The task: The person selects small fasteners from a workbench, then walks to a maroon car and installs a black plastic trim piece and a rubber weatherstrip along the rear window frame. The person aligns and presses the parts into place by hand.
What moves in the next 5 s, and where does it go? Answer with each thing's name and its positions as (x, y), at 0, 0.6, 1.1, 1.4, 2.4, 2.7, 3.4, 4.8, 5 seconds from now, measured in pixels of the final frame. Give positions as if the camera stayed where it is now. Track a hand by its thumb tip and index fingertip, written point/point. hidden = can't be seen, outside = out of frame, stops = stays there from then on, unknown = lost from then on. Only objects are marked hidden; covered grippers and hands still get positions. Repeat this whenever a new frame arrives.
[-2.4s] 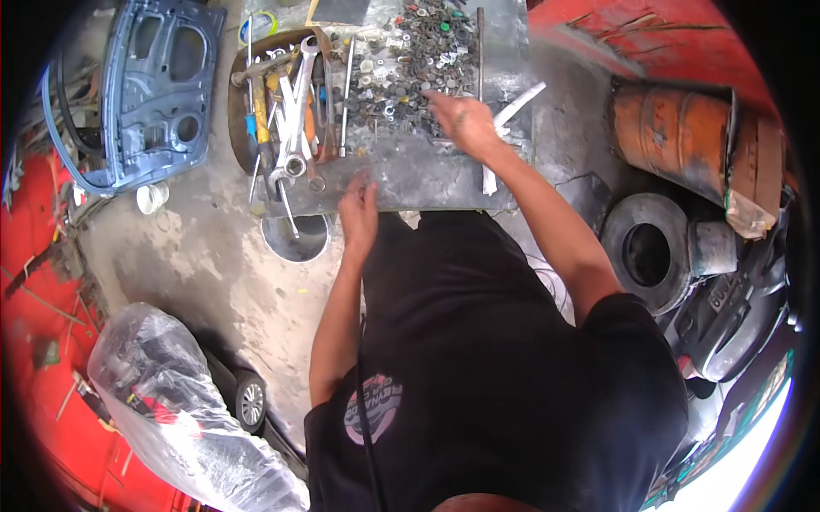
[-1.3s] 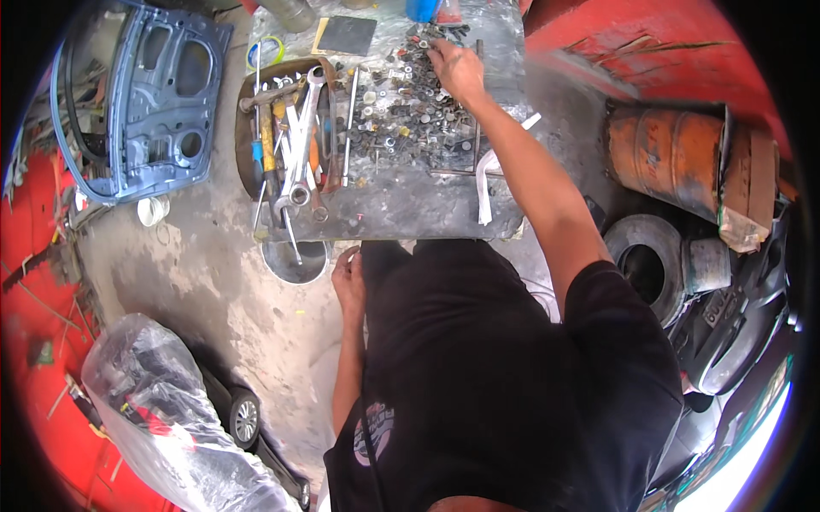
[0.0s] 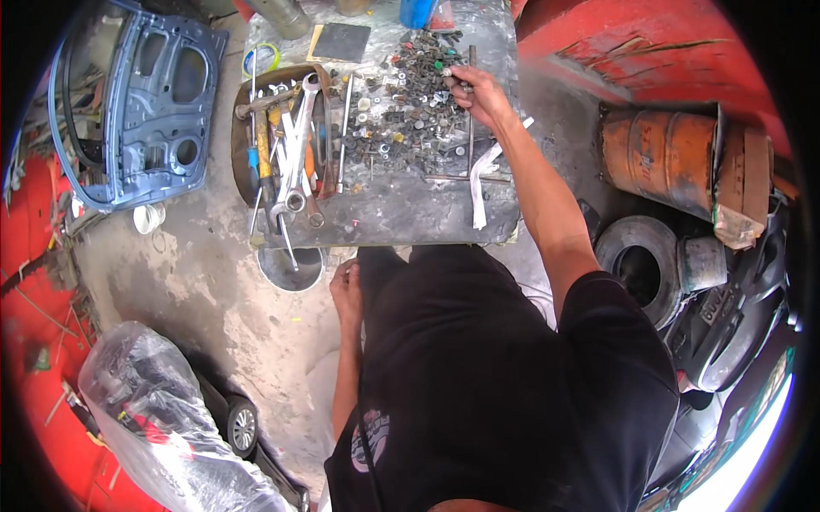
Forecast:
handful of small plastic clips: (452, 81) hidden hidden hidden hidden hidden hidden (382, 69) (382, 75)
right hand: (456, 69)/(451, 74) (424, 41)/(421, 37) (426, 42)/(427, 37) (427, 43)/(428, 39) (434, 51)/(428, 42) (436, 56)/(436, 45) (443, 67)/(447, 62) (387, 68)/(382, 71) (387, 76)/(380, 78)

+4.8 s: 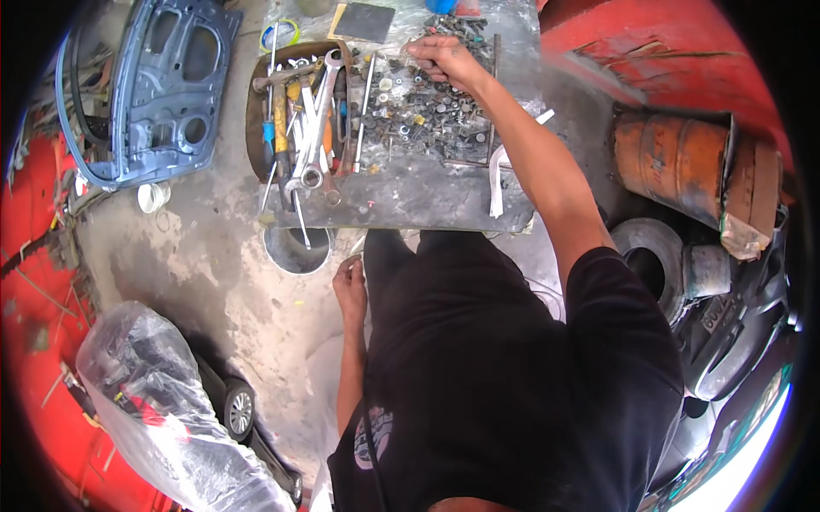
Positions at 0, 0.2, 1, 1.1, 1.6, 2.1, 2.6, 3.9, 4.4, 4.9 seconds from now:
small white trim clip: hidden hidden hidden hidden (401, 182) (403, 182) (410, 188) (409, 194) stops
handful of small plastic clips: (406, 51) (406, 56) (436, 88) (428, 110) (417, 172) (445, 172) (437, 180) (425, 187) (431, 183) (428, 193)
left hand: (359, 261)/(360, 257) (362, 255)/(362, 250) (367, 251)/(368, 245) (371, 245)/(373, 239) (403, 190)/(405, 187) (404, 193)/(403, 183) (410, 200)/(406, 184) (409, 207)/(405, 190) stops
right hand: (411, 50)/(405, 53) (412, 57)/(404, 59) (441, 91)/(434, 92) (434, 109)/(427, 111) (409, 177)/(402, 177) (438, 151)/(419, 157) (455, 185)/(416, 158) (435, 186)/(419, 172) (447, 169)/(418, 171) (442, 189)/(419, 184)

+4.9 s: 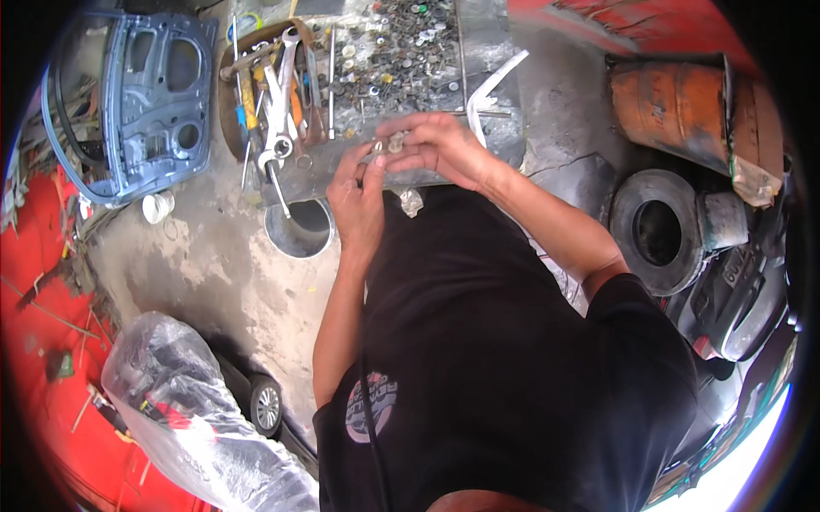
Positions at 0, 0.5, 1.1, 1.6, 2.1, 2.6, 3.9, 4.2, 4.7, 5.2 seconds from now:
small white trim clip: (378, 147) (397, 164) hidden hidden hidden hidden hidden hidden hidden hidden
left hand: (381, 158)/(375, 144) (398, 171)/(392, 157) (383, 222)/(380, 216) (375, 233)/(373, 229) (370, 245)/(370, 242) (364, 251)/(365, 251) stops
right hand: (408, 133)/(386, 134) (407, 156)/(409, 162) (464, 86)/(462, 77) (442, 82)/(438, 63) (423, 83)/(416, 68) (438, 75)/(438, 66) (438, 47)/(439, 33) (442, 36)/(442, 23) (430, 58)/(426, 36) (433, 42)/(424, 25)

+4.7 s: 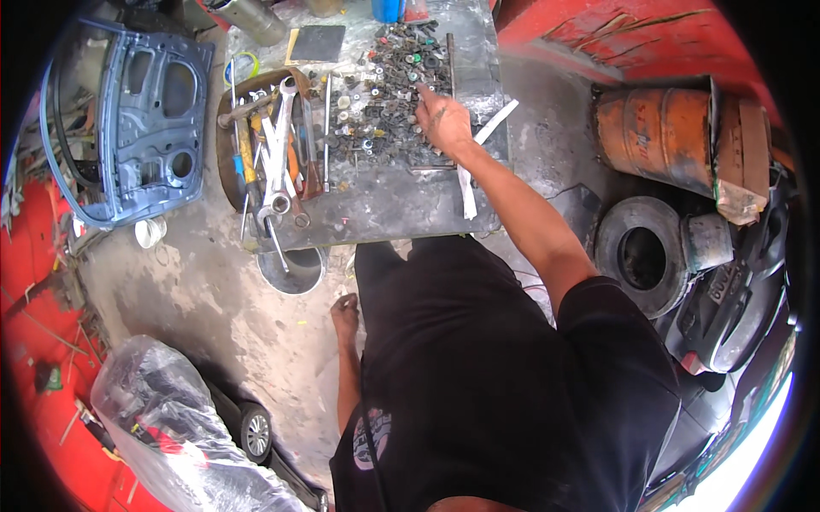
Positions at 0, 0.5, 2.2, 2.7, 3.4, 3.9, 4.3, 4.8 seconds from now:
left hand: (354, 297)/(356, 296) (352, 297)/(354, 297) (364, 330)/(367, 330) (361, 324)/(364, 324) (359, 325)/(361, 324) (353, 345)/(354, 341) (314, 384)/(315, 379) (333, 403)/(337, 398)
right hand: (422, 109)/(418, 86) (424, 92)/(416, 74) (392, 43)/(392, 37) (396, 44)/(394, 39) (398, 55)/(407, 49) (340, 258)/(350, 262) (262, 364)/(266, 362) (242, 423)/(244, 421)

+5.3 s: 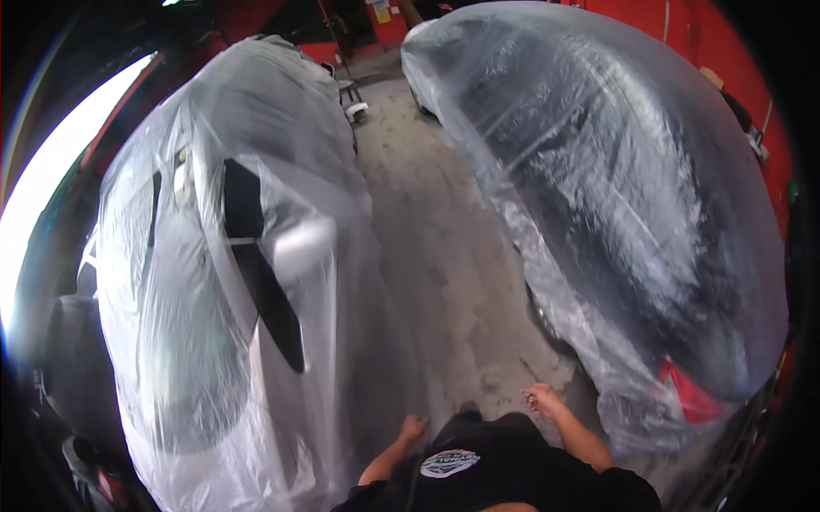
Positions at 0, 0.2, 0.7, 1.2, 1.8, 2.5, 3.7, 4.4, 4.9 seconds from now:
handful of small plastic clips: (532, 401) (516, 314) (424, 159) hidden hidden hidden hidden (435, 26) (459, 18)
left hand: (422, 417)/(420, 420) (413, 328)/(412, 331) (395, 251)/(394, 258) (343, 151)/(341, 157) (349, 129)/(348, 133) (347, 59)/(347, 62) (378, 52)/(378, 53) (423, 25)/(423, 26) (438, 41)/(438, 42)
right hand: (523, 384)/(520, 386) (509, 304)/(507, 307) (418, 155)/(415, 160) (388, 104)/(387, 106) (355, 70)/(355, 72) (371, 49)/(372, 50) (399, 33)/(399, 34) (436, 25)/(436, 27) (460, 17)/(459, 18)

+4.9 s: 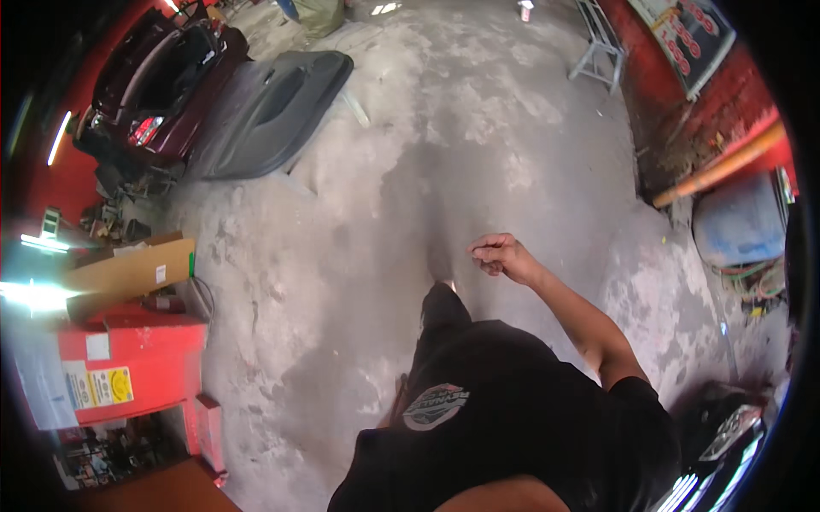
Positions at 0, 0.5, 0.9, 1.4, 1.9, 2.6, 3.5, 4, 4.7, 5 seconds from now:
handful of small plastic clips: (484, 264) (453, 89) (402, 18) outside outside (243, 5) (220, 30) (220, 42) (221, 56) (221, 61)
left hand: (414, 367)/(412, 367) (372, 119)/(370, 124) (373, 59)/(374, 65) (320, 34)/(323, 36) outside (241, 6)/(243, 7) (218, 33)/(219, 34) (206, 45)/(207, 46) (198, 51)/(197, 53) (199, 55)/(199, 58)
right hand: (481, 251)/(473, 251) (450, 82)/(447, 87) (398, 14)/(396, 19) outside outside (242, 4)/(242, 6) (220, 29)/(220, 31) (220, 41)/(220, 43) (222, 47)/(222, 48) (221, 61)/(221, 61)

